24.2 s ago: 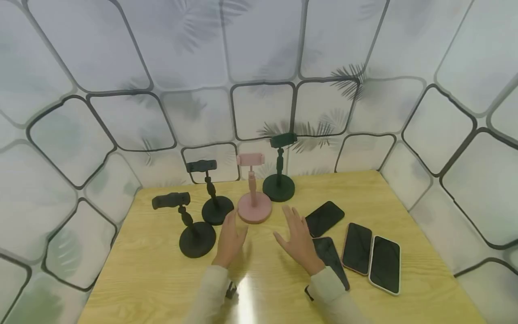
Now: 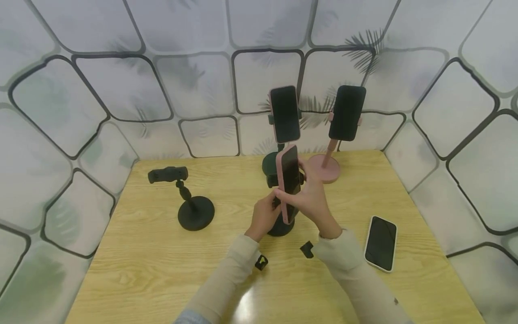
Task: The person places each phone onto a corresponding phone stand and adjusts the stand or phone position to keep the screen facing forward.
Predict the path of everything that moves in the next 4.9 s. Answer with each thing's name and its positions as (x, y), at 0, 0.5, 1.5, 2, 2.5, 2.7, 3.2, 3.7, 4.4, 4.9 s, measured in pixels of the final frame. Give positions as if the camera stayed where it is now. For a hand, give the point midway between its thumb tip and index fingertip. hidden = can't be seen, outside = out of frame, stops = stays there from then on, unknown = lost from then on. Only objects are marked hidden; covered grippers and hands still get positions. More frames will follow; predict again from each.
black phone stand: (278, 206) (277, 219) (276, 222) (276, 220) (277, 220) (278, 220) (278, 216) (275, 212) (276, 212) (255, 194)
phone in pink case: (288, 183) (287, 183) (284, 181) (284, 180) (283, 180) (284, 180) (284, 178) (278, 172) (277, 173) (251, 156)
left hand: (285, 197) (284, 199) (271, 188) (268, 187) (267, 186) (266, 186) (266, 182) (258, 175) (279, 189) (257, 176)
right hand: (282, 173) (280, 175) (277, 172) (279, 171) (278, 171) (278, 170) (279, 166) (274, 161) (304, 187) (373, 215)

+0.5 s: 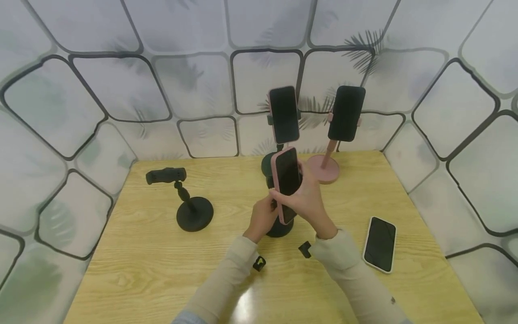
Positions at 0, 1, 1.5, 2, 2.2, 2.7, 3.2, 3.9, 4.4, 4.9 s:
black phone stand: (276, 220) (275, 223) (275, 221) (276, 222) (277, 221) (278, 217) (274, 213) (275, 213) (254, 195) (245, 163)
phone in pink case: (286, 184) (283, 182) (283, 181) (282, 182) (283, 181) (283, 179) (277, 173) (277, 174) (250, 157) (241, 128)
left hand: (283, 200) (270, 189) (267, 188) (266, 187) (265, 187) (265, 183) (257, 176) (278, 190) (256, 177) (249, 152)
right hand: (279, 176) (277, 173) (278, 171) (277, 172) (277, 171) (278, 167) (273, 162) (303, 188) (372, 216) (377, 226)

